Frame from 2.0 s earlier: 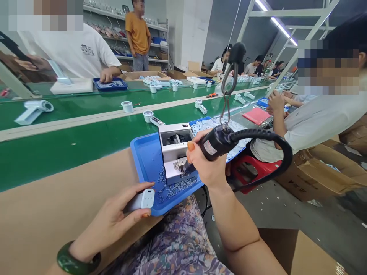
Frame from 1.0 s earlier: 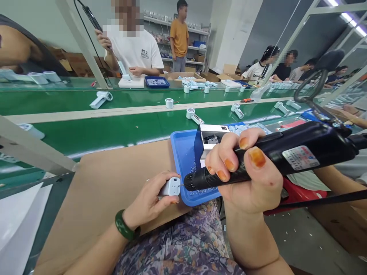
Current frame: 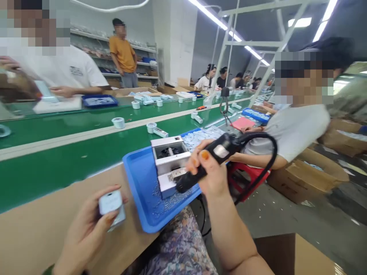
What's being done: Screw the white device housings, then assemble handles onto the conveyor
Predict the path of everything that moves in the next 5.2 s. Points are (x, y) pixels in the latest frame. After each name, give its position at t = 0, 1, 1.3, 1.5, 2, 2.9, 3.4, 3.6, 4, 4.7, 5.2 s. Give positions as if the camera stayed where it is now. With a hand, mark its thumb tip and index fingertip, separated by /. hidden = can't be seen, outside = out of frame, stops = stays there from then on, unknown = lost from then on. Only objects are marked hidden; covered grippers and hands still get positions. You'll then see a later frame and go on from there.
black electric screwdriver: (209, 159) (188, 156) (209, 151) (202, 151) (206, 157) (161, 163) (119, 163) (128, 165) (195, 161) (213, 155) (227, 159)
white device housing: (112, 206) (116, 209) (126, 211) (124, 210) (123, 210) (127, 211) (125, 211) (124, 209) (128, 217) (120, 207) (152, 206)
left hand: (114, 206)/(119, 191) (123, 209)/(125, 194) (133, 212)/(135, 196) (130, 211)/(132, 196) (130, 213)/(133, 195) (138, 217)/(140, 196) (134, 217)/(138, 194) (130, 217)/(136, 194) (143, 207)/(142, 196) (142, 200)/(136, 192) (164, 200)/(165, 190)
right hand: (200, 151)/(202, 149) (172, 155)/(181, 156) (189, 147)/(198, 148) (183, 148)/(191, 150) (189, 152)/(195, 154) (124, 168)/(157, 160) unknown

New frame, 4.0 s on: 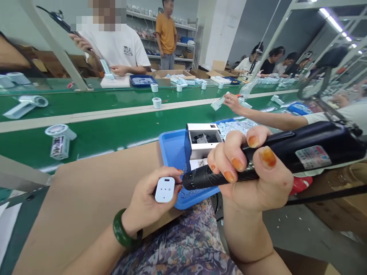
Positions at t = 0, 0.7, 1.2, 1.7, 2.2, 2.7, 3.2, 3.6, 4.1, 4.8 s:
black electric screwdriver: hidden (279, 153) hidden (296, 159) (263, 155) (283, 155) (258, 159) (304, 158) (261, 154) hidden
white device housing: (165, 189) (157, 178) (185, 187) (171, 184) (159, 180) (160, 180) (164, 182) (167, 183) (163, 185) (172, 188)
left hand: (177, 185)/(178, 175) (175, 178)/(170, 169) (195, 184)/(198, 175) (187, 189)/(182, 178) (177, 186)/(168, 173) (165, 182)/(167, 167) unknown
right hand: (258, 145)/(260, 148) (248, 143)/(253, 146) (300, 152)/(291, 157) (260, 147)/(266, 149) (228, 148)/(237, 149) (252, 144)/(257, 147) (228, 151)/(236, 151) (274, 142)/(273, 150) (232, 144)/(238, 147) (263, 164)/(269, 160)

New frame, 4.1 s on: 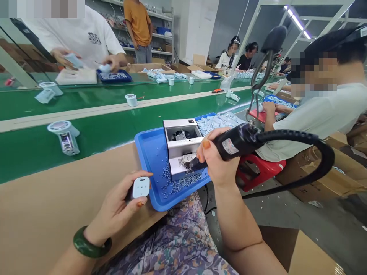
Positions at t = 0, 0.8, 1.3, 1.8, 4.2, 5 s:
black electric screwdriver: (225, 147) hidden hidden (163, 118) (209, 150) (209, 150)
white device housing: (139, 189) (149, 191) (146, 192) (136, 190) hidden hidden
white device housing: hidden hidden hidden hidden (128, 187) (135, 193)
left hand: (144, 192)/(149, 177) (157, 199)/(161, 180) (154, 202)/(160, 181) (140, 201)/(152, 178) (131, 190)/(140, 174) (134, 205)/(152, 179)

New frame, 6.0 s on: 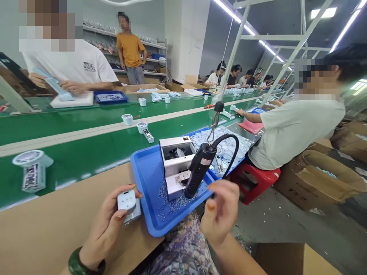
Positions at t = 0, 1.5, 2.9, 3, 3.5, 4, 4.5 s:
black electric screwdriver: (199, 170) (236, 165) (164, 124) (177, 137) (231, 156) (195, 151) (203, 149)
white device housing: (128, 205) (140, 206) (133, 203) (135, 206) (132, 202) stops
small white end cap: (127, 199) (142, 204) (136, 201) (137, 204) (132, 200) stops
left hand: (123, 207)/(134, 188) (144, 212)/(146, 193) (139, 210)/(145, 192) (140, 212)/(146, 192) (134, 207)/(138, 190) stops
right hand: (203, 200)/(205, 182) (208, 162)/(215, 163) (112, 138)/(144, 144) (151, 134)/(164, 137) (208, 152)/(213, 155) (176, 154)/(184, 156) (180, 149)/(188, 153)

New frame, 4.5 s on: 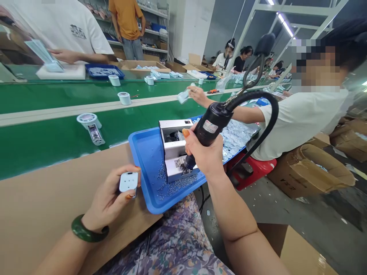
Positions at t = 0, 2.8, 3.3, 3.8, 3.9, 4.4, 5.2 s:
black electric screwdriver: (205, 134) (211, 151) stops
white device housing: hidden hidden hidden (117, 191) (121, 192) (122, 204) (119, 195)
small white end cap: hidden hidden hidden (233, 160) (218, 188) (122, 209) (124, 185)
right hand: (181, 130)/(189, 136) (193, 151)/(184, 146) unknown

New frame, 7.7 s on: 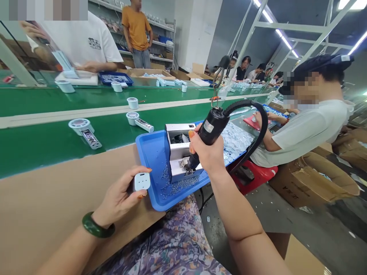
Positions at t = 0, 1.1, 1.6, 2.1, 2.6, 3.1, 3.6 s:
black electric screwdriver: (206, 136) (255, 138) (236, 145) (232, 142) (202, 129) (233, 133) (215, 140)
white device housing: (140, 183) (152, 194) (161, 191) (151, 196) (138, 191) (141, 186) (138, 186)
small white end cap: (142, 181) (160, 196) (175, 196) (162, 198) (142, 190) (145, 184) (141, 185)
left hand: (143, 187)/(147, 172) (167, 203)/(168, 188) (178, 205)/(180, 189) (164, 205)/(169, 189) (147, 195)/(149, 183) (148, 189)/(150, 177) (143, 191)/(148, 176)
right hand: (188, 132)/(195, 133) (236, 126)/(238, 131) (226, 132)/(226, 135) (217, 132)/(220, 134) (181, 126)/(189, 129) (209, 127)/(214, 131) (197, 137)/(202, 138)

